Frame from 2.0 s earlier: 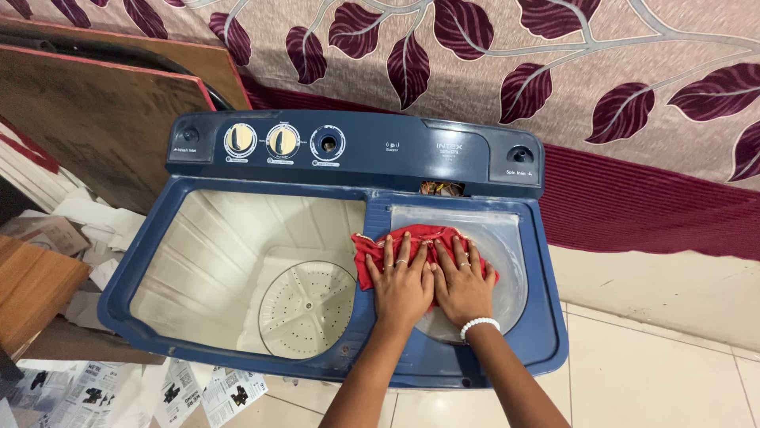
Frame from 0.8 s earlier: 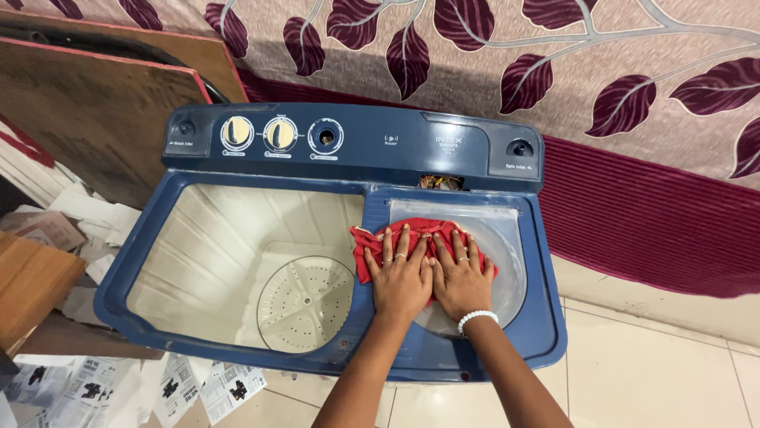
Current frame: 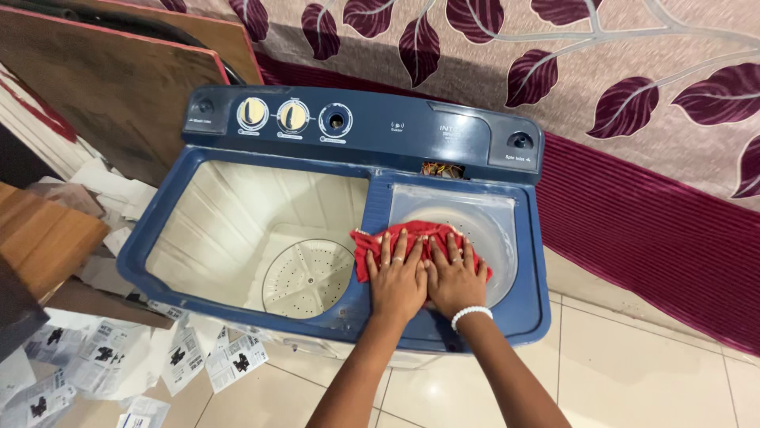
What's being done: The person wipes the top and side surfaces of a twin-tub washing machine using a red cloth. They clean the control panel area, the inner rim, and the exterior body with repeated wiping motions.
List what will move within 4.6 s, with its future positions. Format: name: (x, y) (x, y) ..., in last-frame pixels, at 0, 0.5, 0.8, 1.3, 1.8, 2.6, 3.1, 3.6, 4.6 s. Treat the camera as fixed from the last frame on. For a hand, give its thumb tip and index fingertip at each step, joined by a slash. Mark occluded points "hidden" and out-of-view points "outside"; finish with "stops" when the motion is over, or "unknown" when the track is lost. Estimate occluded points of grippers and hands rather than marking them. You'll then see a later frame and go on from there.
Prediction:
red cloth: (416, 248) (395, 289) (397, 251) (401, 216) (431, 222) (495, 238) (465, 283) (389, 289) (473, 318)
left hand: (423, 264)/(419, 240) (408, 312)/(403, 277) (409, 272)/(405, 242) (411, 234)/(405, 207) (444, 241)/(437, 214) (510, 263)/(509, 234) (467, 303)/(472, 273) (385, 314)/(384, 280) (499, 350)/(489, 313)
right hand: (427, 265)/(433, 240) (414, 310)/(416, 280) (414, 270)/(417, 240) (416, 234)/(416, 207) (449, 242)/(452, 216) (516, 263)/(526, 238) (471, 308)/(483, 280) (391, 314)/(401, 282) (500, 349)/(508, 316)

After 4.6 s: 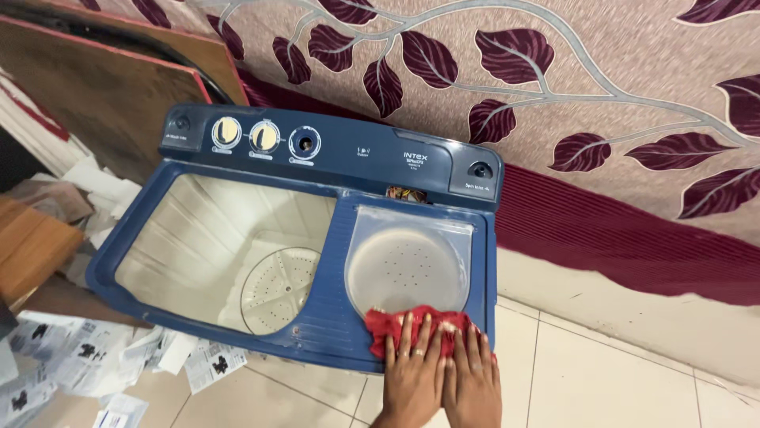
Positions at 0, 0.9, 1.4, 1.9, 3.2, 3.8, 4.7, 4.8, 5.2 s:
red cloth: (425, 332) (430, 240) (434, 274) (397, 342) (159, 270) (185, 290) (299, 321) (301, 314) (298, 294)
left hand: (446, 363)/(438, 327) (452, 249)/(451, 227) (453, 292)/(451, 265) (407, 372)/(408, 344) (151, 267)/(163, 256) (190, 300)/(190, 294) (313, 349)/(311, 326) (315, 342)/(312, 319) (316, 316)/(309, 295)
right hand: (450, 362)/(459, 330) (456, 251)/(461, 227) (457, 294)/(464, 268) (413, 370)/(423, 341) (160, 271)/(177, 278) (194, 309)/(208, 308) (320, 353)/(326, 330) (324, 348)/(331, 326) (323, 334)/(335, 311)

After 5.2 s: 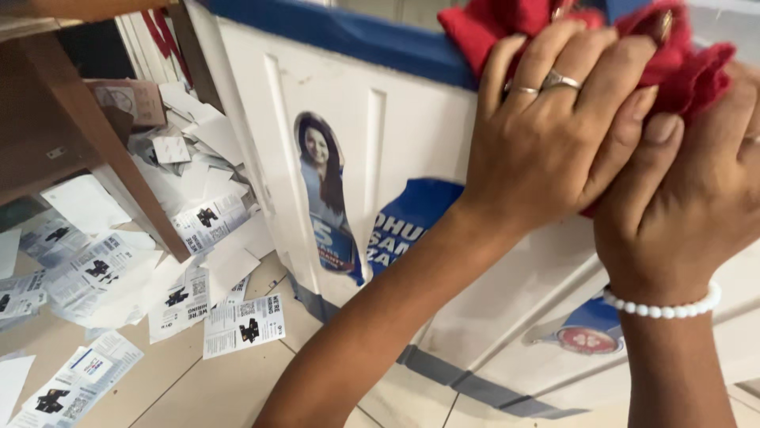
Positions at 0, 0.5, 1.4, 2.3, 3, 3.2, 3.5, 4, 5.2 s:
red cloth: (594, 59) (496, 255) (544, 202) (464, 327) outside outside (710, 375) (640, 387) (444, 283)
left hand: (642, 105)/(634, 50) (500, 290)/(509, 254) (556, 244)/(567, 182) (473, 349)/(477, 320) outside outside (688, 406)/(709, 384) (609, 402)/(632, 387) (446, 305)/(448, 269)
right hand: (639, 162)/(666, 117) (509, 295)/(536, 260) (572, 253)/(615, 194) (483, 353)/(503, 325) outside outside (710, 404)/(747, 380) (641, 415)/(678, 398) (446, 310)/(461, 274)

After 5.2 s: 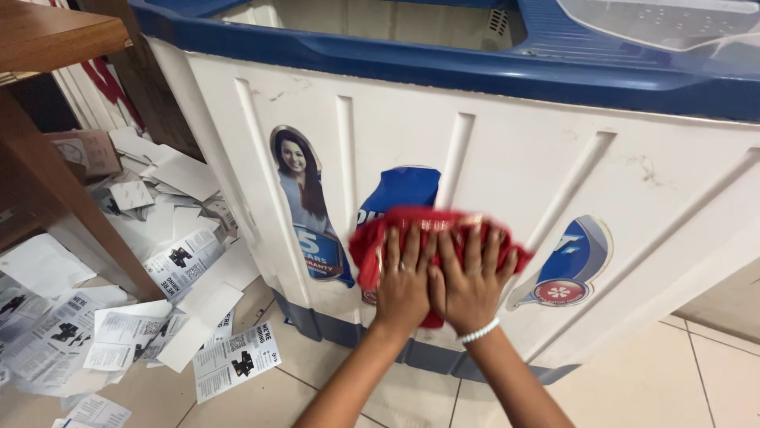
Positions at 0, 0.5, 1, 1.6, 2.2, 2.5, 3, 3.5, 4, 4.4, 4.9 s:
red cloth: (430, 244) (431, 243) (403, 65) (224, 48) (255, 47) (469, 77) outside outside (547, 45) (322, 45) (334, 58)
left hand: (434, 267)/(432, 231) (440, 265)/(441, 229) (405, 77)/(409, 9) (213, 27)/outside (256, 30)/outside (486, 66)/(466, 16) outside outside outside outside (348, 8)/outside
right hand: (435, 267)/(444, 231) (439, 263)/(454, 229) (390, 82)/(428, 9) (184, 34)/outside (230, 49)/outside (467, 77)/(501, 25) outside outside (489, 39)/(518, 32) (294, 42)/outside (352, 54)/outside

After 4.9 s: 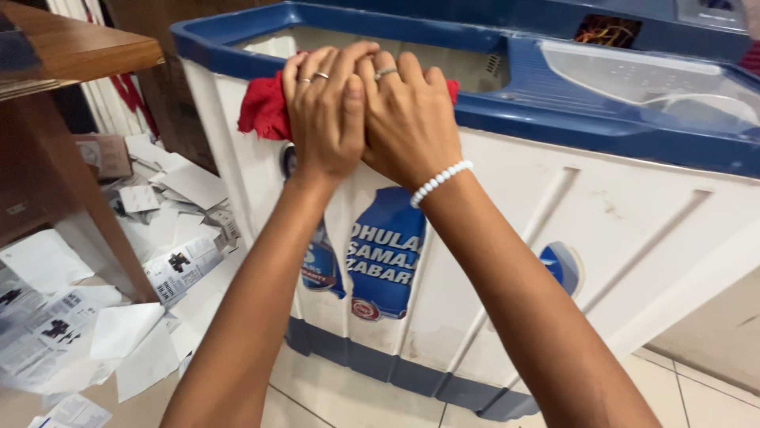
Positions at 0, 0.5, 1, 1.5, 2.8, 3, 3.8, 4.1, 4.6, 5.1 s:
red cloth: (344, 107) (541, 125) (720, 140) (718, 136) (304, 93) (292, 95) (247, 105) (245, 101) (287, 249) (369, 243)
left hand: (357, 76)/(372, 45) (651, 150)/(617, 86) outside outside (293, 115)/(292, 60) (280, 145)/(268, 93) (267, 129)/(233, 76) (254, 132)/(225, 80) (307, 266)/(286, 238) (398, 264)/(378, 226)
right hand: (359, 104)/(369, 61) (591, 144)/(616, 100) outside outside (296, 114)/(303, 59) (284, 147)/(276, 95) (269, 143)/(239, 83) (255, 137)/(230, 80) (306, 274)/(289, 240) (389, 265)/(384, 232)

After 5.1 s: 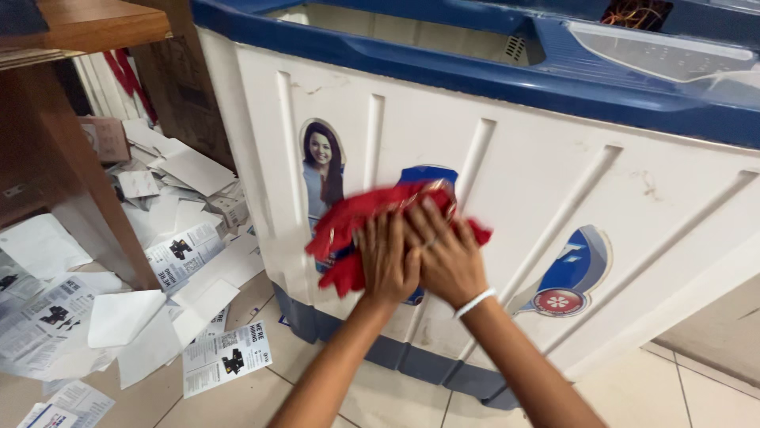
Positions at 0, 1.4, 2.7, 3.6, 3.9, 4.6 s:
red cloth: (386, 224) (430, 278) (503, 303) (590, 311) (538, 348) outside
left hand: (417, 245)/(395, 207) (457, 303)/(443, 273) (490, 320)/(515, 300) (585, 336)/(630, 324) (530, 368)/(569, 357) outside
right hand: (407, 246)/(403, 212) (451, 301)/(448, 279) (511, 329)/(525, 304) (595, 335)/(623, 310) (552, 378)/(567, 357) outside

